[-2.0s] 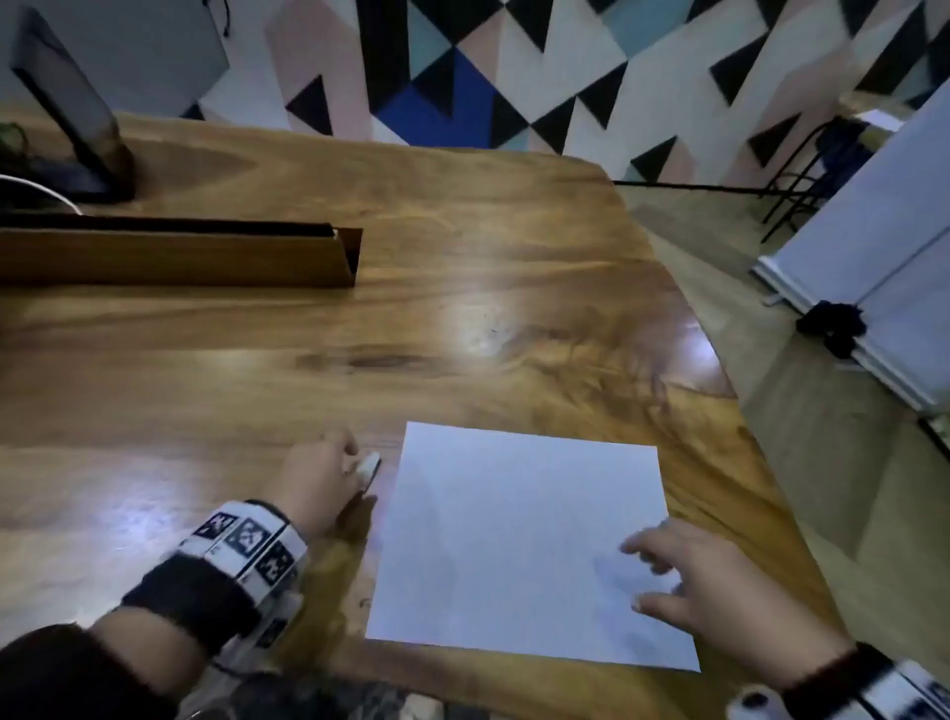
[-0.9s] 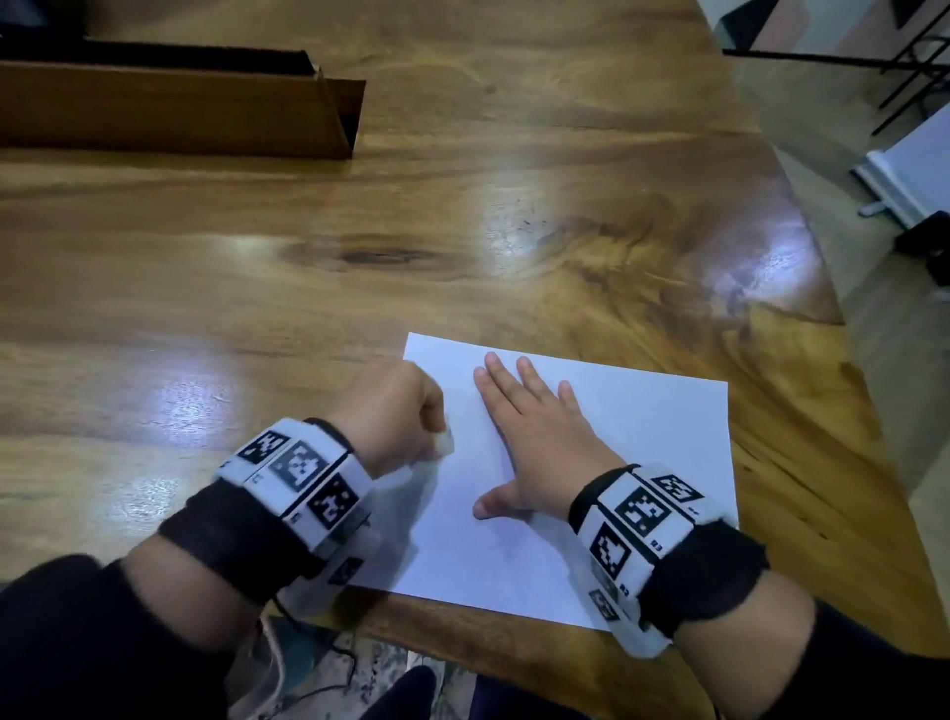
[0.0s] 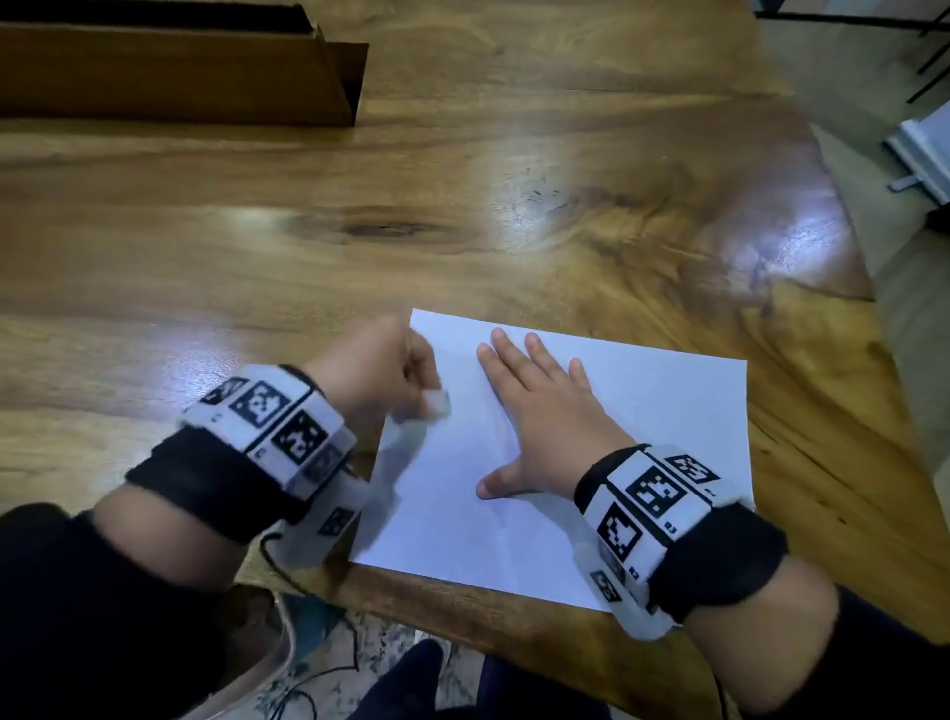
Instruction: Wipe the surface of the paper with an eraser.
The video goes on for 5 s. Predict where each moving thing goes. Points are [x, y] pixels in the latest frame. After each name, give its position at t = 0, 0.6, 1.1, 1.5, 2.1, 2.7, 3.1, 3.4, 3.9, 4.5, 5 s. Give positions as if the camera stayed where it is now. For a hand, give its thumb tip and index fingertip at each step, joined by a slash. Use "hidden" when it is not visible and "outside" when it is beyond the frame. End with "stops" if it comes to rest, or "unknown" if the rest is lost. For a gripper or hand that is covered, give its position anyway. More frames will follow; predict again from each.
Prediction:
small white eraser: [435, 402] [454, 361] [446, 441] [436, 430] [453, 352] [456, 438] [474, 363] [462, 452] [484, 370] [482, 434] [480, 444]
left hand: [441, 416]/[433, 405] [458, 361]/[454, 362] [452, 445]/[440, 451] [436, 434]/[431, 428] [453, 350]/[453, 344] [461, 444]/[442, 443] [472, 372]/[475, 358] [458, 446]/[464, 437] [486, 364]/[485, 363] [477, 420]/[480, 429] [488, 444]/[472, 445]
right hand: [471, 490]/[480, 336] [472, 490]/[481, 336] [472, 490]/[481, 337] [472, 491]/[481, 338] [472, 491]/[481, 338] [471, 492]/[482, 338] [488, 506]/[500, 339] [488, 505]/[500, 341] [487, 506]/[499, 342] [488, 505]/[500, 340] [496, 499]/[525, 337]

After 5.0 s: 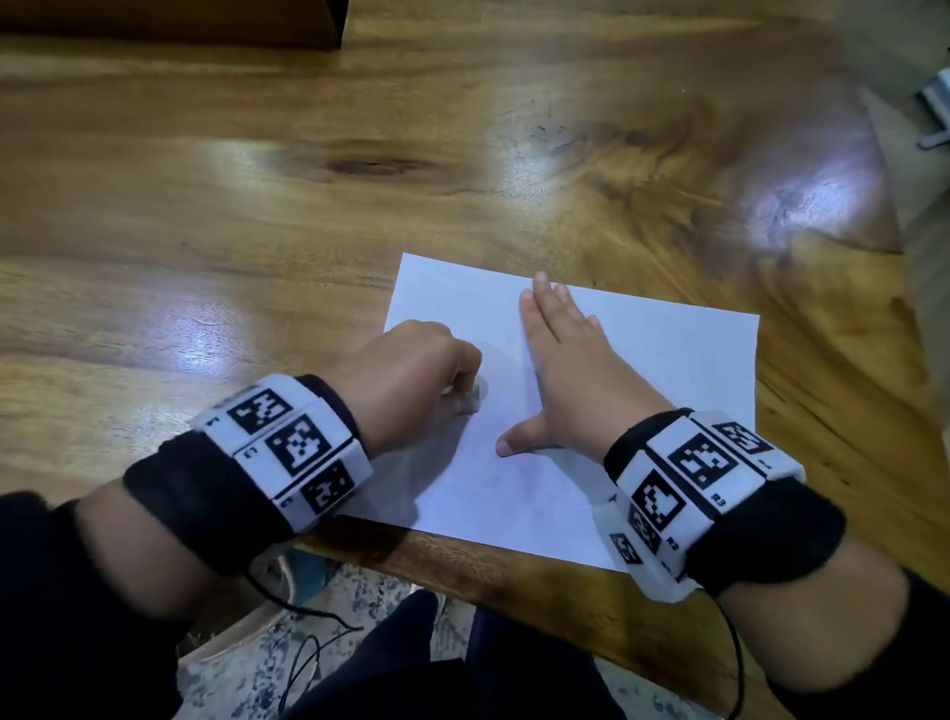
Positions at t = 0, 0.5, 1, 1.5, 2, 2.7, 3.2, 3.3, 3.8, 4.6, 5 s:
small white eraser: [472, 395] [484, 402] [501, 331] [485, 354] [456, 426] [451, 364] [424, 436] [416, 472] [416, 451] [440, 361] [452, 360]
left hand: [480, 395]/[463, 396] [486, 387]/[485, 384] [496, 319]/[499, 315] [483, 344]/[481, 346] [465, 427]/[450, 422] [460, 361]/[447, 361] [426, 435]/[412, 446] [416, 476]/[407, 475] [426, 442]/[413, 436] [445, 354]/[445, 340] [458, 357]/[462, 338]
right hand: [487, 452]/[523, 284] [489, 453]/[522, 286] [489, 453]/[522, 285] [489, 453]/[523, 287] [489, 450]/[514, 287] [484, 473]/[481, 306] [485, 472]/[483, 306] [485, 473]/[483, 307] [485, 473]/[481, 308] [483, 468]/[497, 301] [478, 495]/[471, 313]

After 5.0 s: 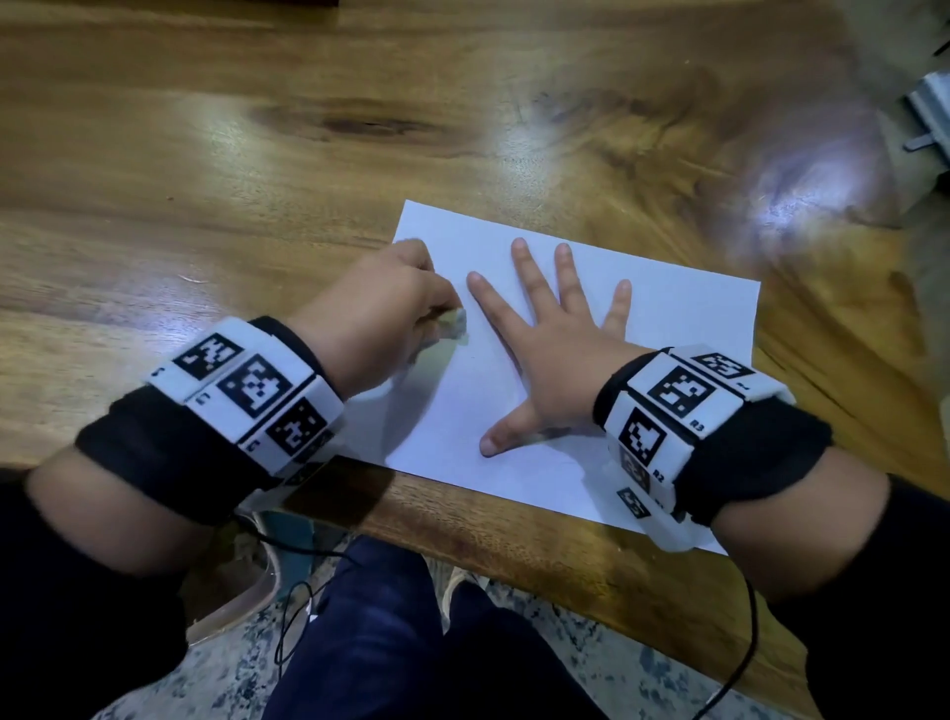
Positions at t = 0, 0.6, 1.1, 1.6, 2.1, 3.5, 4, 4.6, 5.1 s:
small white eraser: [453, 322] [425, 342] [409, 415] [400, 409] [459, 340] [458, 386] [482, 350] [452, 420] [441, 431]
left hand: [460, 318]/[463, 300] [436, 334]/[416, 341] [424, 418]/[397, 423] [411, 406]/[395, 400] [470, 338]/[460, 329] [466, 375]/[465, 368] [489, 354]/[476, 352] [467, 423]/[437, 423] [444, 419]/[437, 412]
right hand: [477, 461]/[472, 277] [476, 460]/[473, 276] [476, 462]/[474, 277] [477, 460]/[475, 277] [478, 458]/[474, 277] [496, 455]/[535, 267] [493, 451]/[534, 267] stops

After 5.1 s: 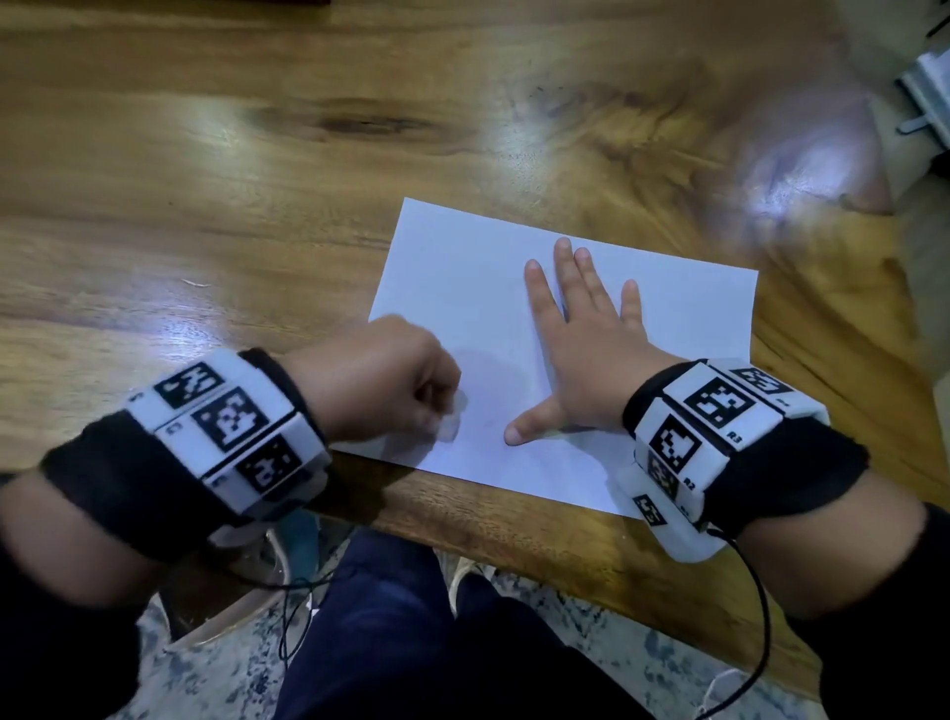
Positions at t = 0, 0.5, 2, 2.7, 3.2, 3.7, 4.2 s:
small white eraser: [447, 426] [464, 375] [491, 382] [481, 444] [509, 324] [512, 379] [495, 451]
left hand: [449, 414]/[442, 408] [474, 373]/[456, 369] [501, 380]/[486, 375] [493, 448]/[479, 445] [511, 319]/[513, 306] [508, 372]/[499, 376] [499, 453]/[484, 453]
right hand: [494, 448]/[533, 263] [495, 447]/[533, 263] [498, 445]/[534, 262] [495, 445]/[534, 261] [517, 452]/[548, 261] stops

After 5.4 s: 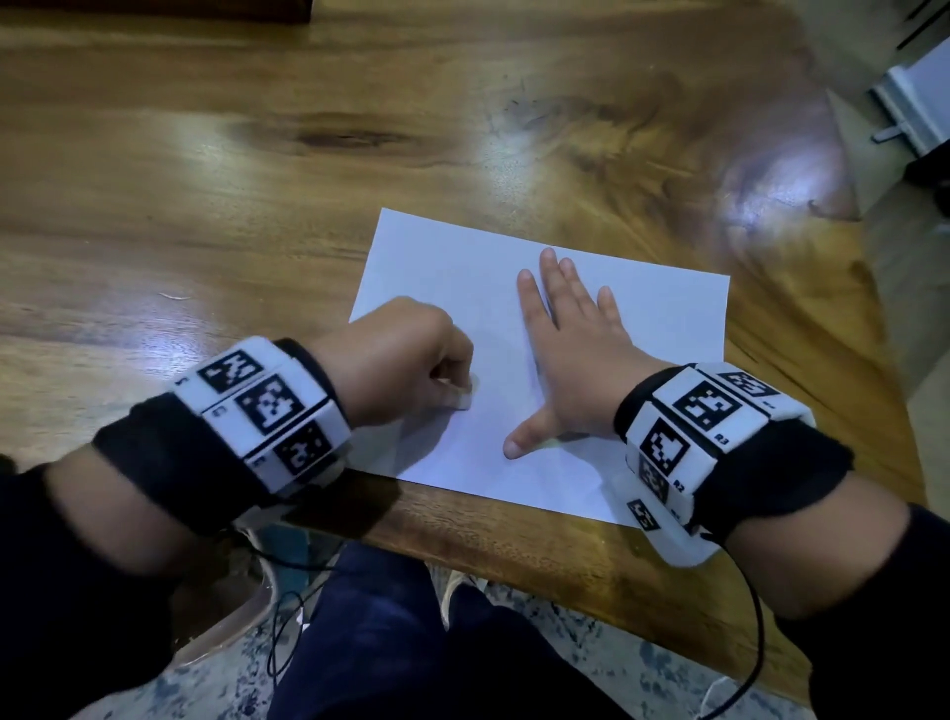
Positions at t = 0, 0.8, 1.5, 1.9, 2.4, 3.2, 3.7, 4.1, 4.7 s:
small white eraser: [460, 396] [494, 391] [467, 342] [456, 352] [502, 292] [486, 309] [465, 361] [494, 365] [500, 325]
white sheet of paper: [531, 362] [531, 362] [524, 363] [515, 386] stops
left hand: [472, 401]/[467, 393] [506, 385]/[497, 386] [472, 335]/[461, 336] [456, 343]/[445, 350] [500, 288]/[499, 284] [488, 302]/[488, 298] [471, 360]/[469, 354] [501, 363]/[494, 360] [502, 319]/[505, 319]
right hand: [494, 462]/[525, 271] [496, 458]/[525, 271] [522, 431]/[571, 258] [515, 449]/[553, 273] [505, 440]/[530, 268] stops

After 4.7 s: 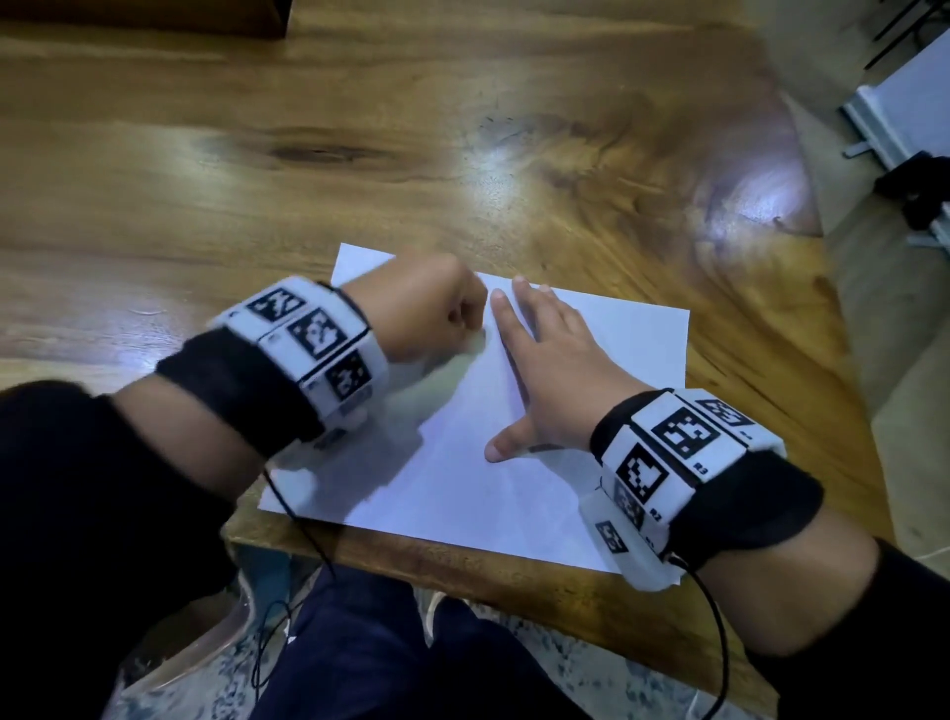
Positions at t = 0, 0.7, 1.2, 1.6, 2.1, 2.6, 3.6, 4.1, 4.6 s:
small white eraser: [472, 340] [470, 424] [452, 435] [438, 434] [443, 353] [485, 339] [457, 389] [483, 381] [483, 404]
left hand: [474, 334]/[477, 333] [480, 420]/[466, 413] [451, 421]/[451, 421] [440, 426]/[435, 427] [448, 345]/[446, 339] [496, 331]/[489, 324] [453, 390]/[449, 382] [490, 376]/[488, 371] [489, 392]/[480, 399]
right hand: [477, 457]/[496, 285] [477, 457]/[497, 287] [477, 457]/[495, 287] [478, 458]/[497, 286] [479, 459]/[534, 286] stops

